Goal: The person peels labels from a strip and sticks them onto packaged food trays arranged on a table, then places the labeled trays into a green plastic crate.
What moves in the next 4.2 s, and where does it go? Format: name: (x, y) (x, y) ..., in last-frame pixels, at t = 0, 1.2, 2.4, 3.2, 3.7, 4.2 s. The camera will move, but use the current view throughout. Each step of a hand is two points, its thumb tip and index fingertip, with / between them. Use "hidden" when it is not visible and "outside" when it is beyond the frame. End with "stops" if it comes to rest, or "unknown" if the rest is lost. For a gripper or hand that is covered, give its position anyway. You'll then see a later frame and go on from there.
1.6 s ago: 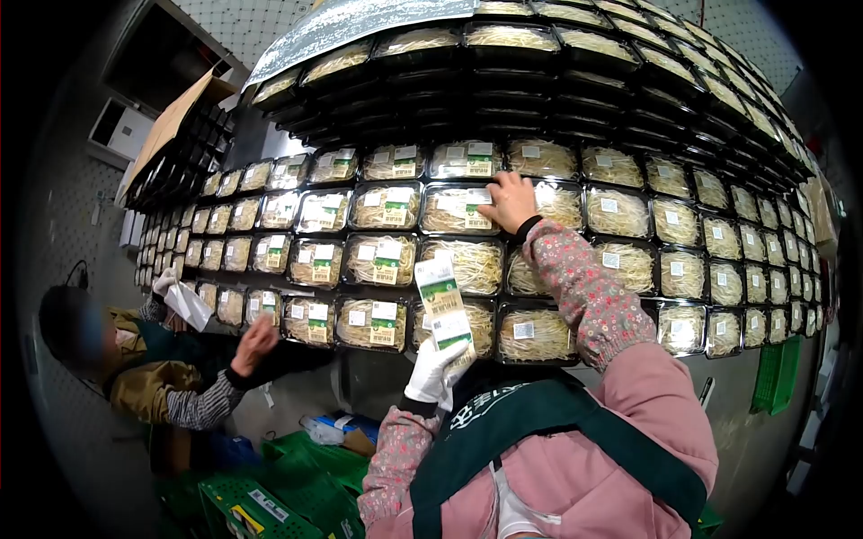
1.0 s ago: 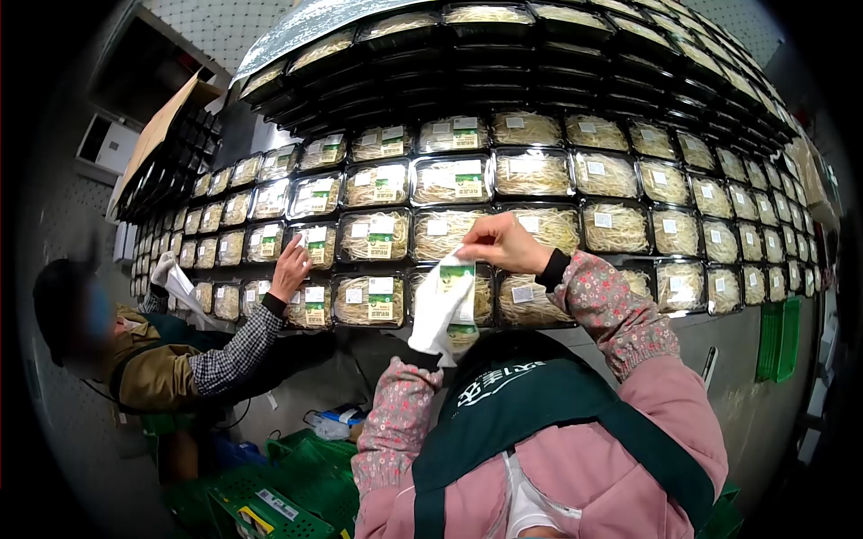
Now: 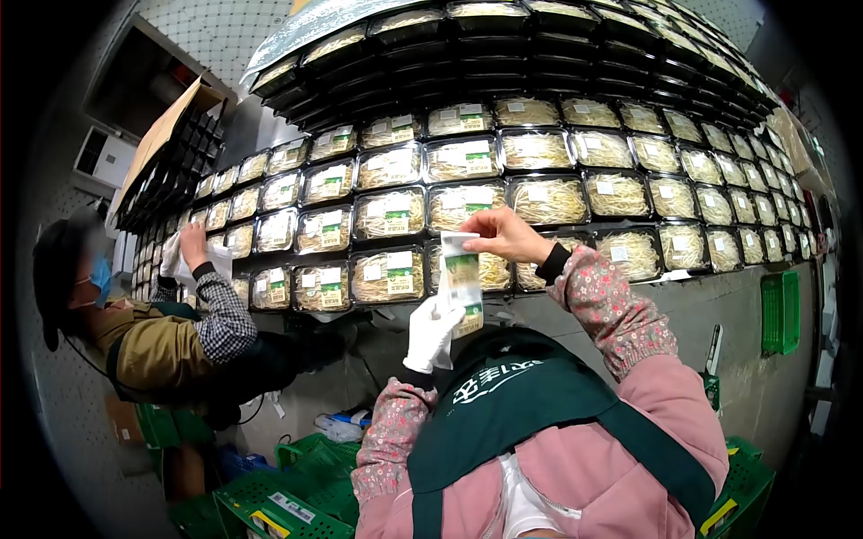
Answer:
strip of labels: (461, 283) (478, 297) (586, 283) (583, 264) (567, 220) (530, 189)
green and white label: (461, 263) (483, 262) stops
green and white label: hidden (483, 291) (575, 254) stops
green and white label: hidden hidden (559, 281) (566, 199) stops
green and white label: hidden hidden hidden (566, 244) (561, 154) (552, 149)
left hand: (463, 310)/(453, 289) (487, 327)/(476, 294) (606, 299)/(583, 261) (594, 281)/(583, 265) (578, 267)/(571, 248) (544, 227)/(541, 215)
right hand: (466, 242)/(461, 231) (497, 293)/(493, 284) (605, 285)/(600, 282) (587, 191)/(579, 170) (576, 144)/(572, 143) (557, 139)/(568, 113)

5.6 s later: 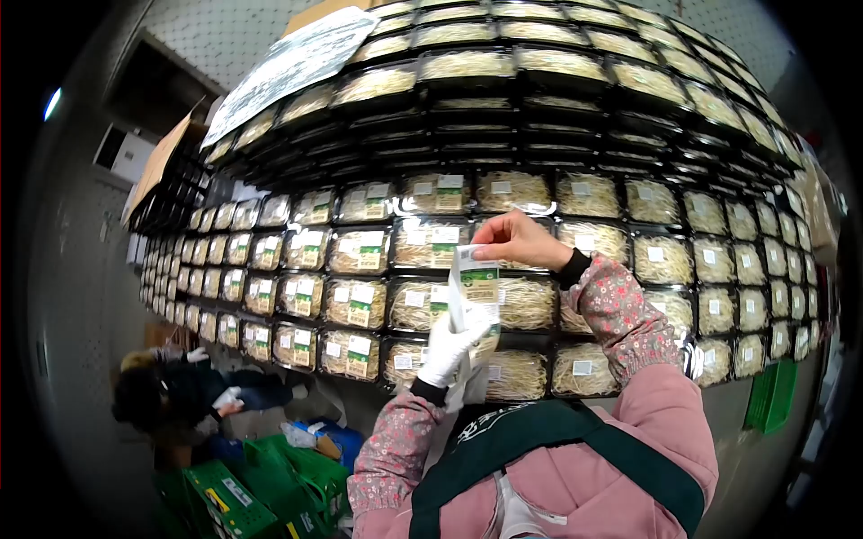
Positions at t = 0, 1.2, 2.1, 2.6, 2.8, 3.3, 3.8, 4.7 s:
strip of labels: (475, 303) (498, 323) (493, 341) (507, 384) (479, 387) (498, 392) (458, 432) hidden
green and white label: (477, 274) (529, 190) stops
green and white label: hidden (502, 290) (532, 245) stops
green and white label: hidden hidden (495, 299) (543, 261) (528, 301) stops
green and white label: hidden hidden hidden (521, 363) (482, 370) (506, 369) (555, 324) (514, 380)
left hand: (483, 321)/(473, 293) (508, 310)/(492, 279) (502, 354)/(499, 337) (503, 400)/(506, 384) (485, 413)/(487, 399) (503, 400)/(500, 377) (454, 447)/(455, 436) unknown
right hand: (478, 254)/(471, 249) (515, 284)/(513, 277) (521, 272)/(520, 251) (556, 263)/(552, 261) (539, 293)/(541, 284) (510, 370)/(507, 352) (556, 326)/(555, 325) (510, 403)/(512, 378)

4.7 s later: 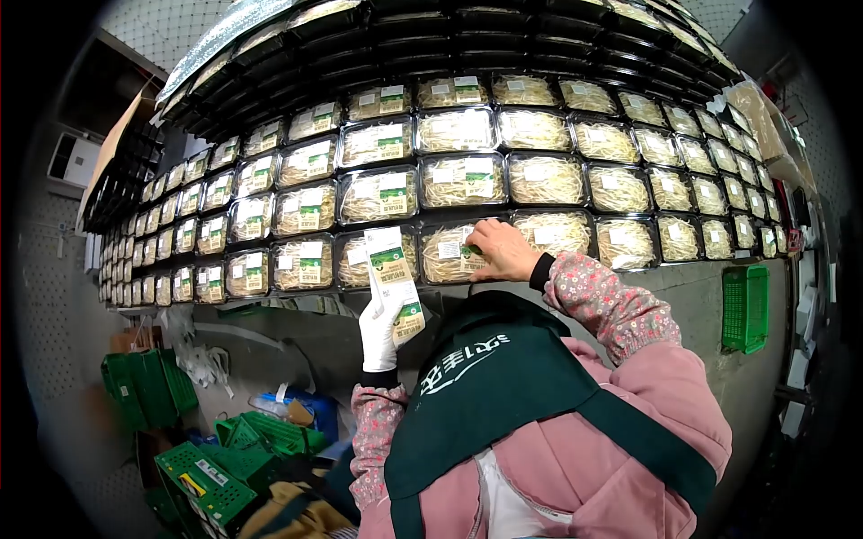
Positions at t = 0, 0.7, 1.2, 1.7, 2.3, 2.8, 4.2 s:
strip of labels: hidden (405, 263) (400, 268) (398, 271) (395, 273) (392, 278) (217, 360)
green and white label: (475, 247) (480, 232) (482, 241) (481, 224) (481, 242) (482, 247) hidden
green and white label: hidden (396, 241) (391, 245) (389, 249) (385, 251) (383, 258) (217, 355)
right hand: (476, 274)/(473, 245) (498, 221)/(502, 216) (489, 258)/(490, 252) (499, 218)/(502, 217) (482, 255)/(487, 251) (486, 273)/(488, 263) (214, 357)/(215, 354)

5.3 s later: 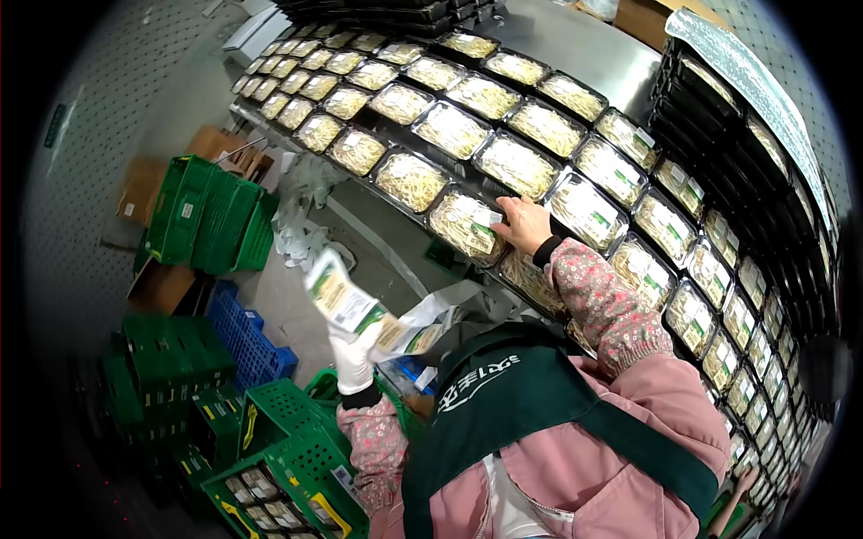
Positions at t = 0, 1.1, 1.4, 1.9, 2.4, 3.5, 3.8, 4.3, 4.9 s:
strip of labels: (353, 307) (448, 199) (452, 216) (456, 217) (457, 209) (406, 202) (410, 203) (405, 205) (433, 197)
green and white label: hidden hidden hidden hidden hidden (407, 184) (411, 184) (406, 190) (449, 213)
left hand: (374, 328)/(356, 305) (435, 221)/(439, 195) (440, 232)/(450, 207) (445, 239)/(452, 211) (453, 237)/(452, 211) (416, 216)/(417, 208) (419, 220)/(420, 212) (413, 224)/(419, 215) (429, 231)/(445, 173)
right hand: (497, 226)/(502, 208) (493, 232)/(493, 223) (489, 244)/(484, 231) (485, 253)/(493, 247) (494, 232)/(494, 236) (486, 244)/(484, 252) (480, 250)/(482, 259) (482, 241)/(498, 244) (447, 208)/(454, 200)

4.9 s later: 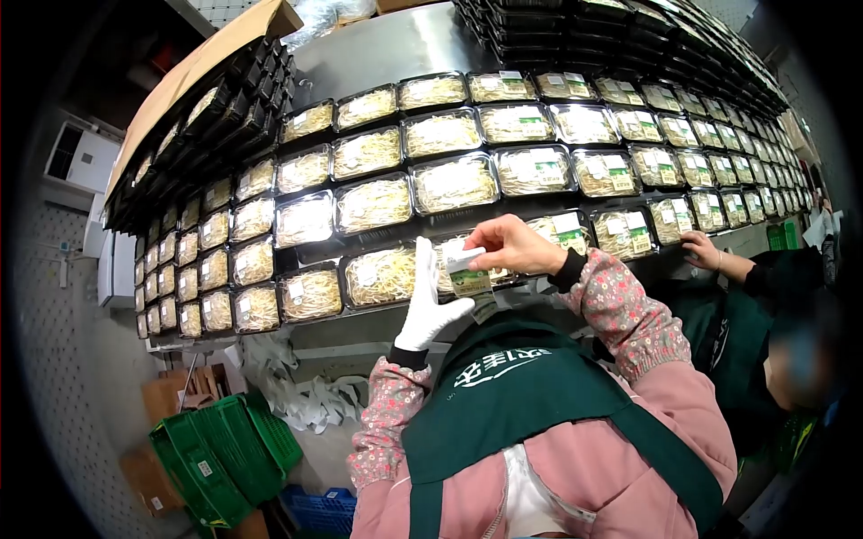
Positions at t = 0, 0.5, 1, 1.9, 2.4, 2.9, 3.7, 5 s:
strip of labels: (448, 269) (452, 282) (446, 224) (417, 194) (450, 159) (371, 221) (256, 334) (265, 337)
green and white label: (465, 269) (472, 175) (468, 181) stops
green and white label: hidden (448, 257) (440, 212) (458, 132) stops
green and white label: hidden hidden hidden (407, 171) (437, 94) (445, 88) stops
green and white label: hidden hidden hidden hidden hidden (375, 223) (273, 344) (384, 271)
left hand: (475, 298)/(434, 242) (460, 288)/(459, 274) (455, 229)/(450, 221) (428, 203)/(424, 195) (446, 178)/(441, 171) (371, 223)/(364, 217) (271, 350)/(269, 335) (276, 352)/(276, 324)
right hand: (471, 267)/(466, 255) (476, 162)/(477, 162) (458, 173)/(452, 149) (444, 114)/(449, 91) (445, 78)/(442, 80) (448, 78)/(454, 68) (257, 337)/(242, 310) (387, 260)/(390, 254)

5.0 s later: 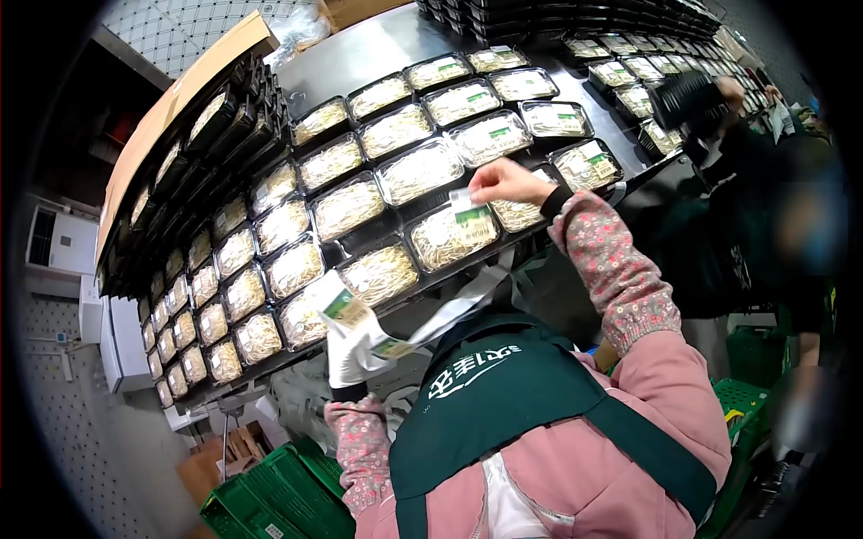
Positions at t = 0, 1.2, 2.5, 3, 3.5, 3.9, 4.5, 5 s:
strip of labels: (353, 318) (384, 223) (391, 166) (416, 154) (339, 233) (299, 278) (257, 358) (301, 352)
green and white label: (338, 303) (431, 165) stops
green and white label: hidden (370, 230) (406, 125) stops
green and white label: hidden hidden (383, 148) (389, 77) (384, 90) stops
green and white label: hidden hidden hidden (437, 162) (392, 238) (329, 276) (257, 356) (308, 248)
left hand: (374, 328)/(360, 302) (399, 228)/(393, 219) (407, 173)/(402, 170) (411, 179)/(412, 180) (317, 214)/(319, 205) (268, 269)/(271, 254) (241, 341)/(247, 335) (295, 348)/(298, 330)
right hand: (474, 197)/(472, 194) (433, 154)/(433, 148) (389, 117)/(380, 103) (389, 65)/(389, 66) (383, 95)/(380, 77) (309, 267)/(278, 253) (242, 338)/(245, 332) (311, 236)/(316, 234)

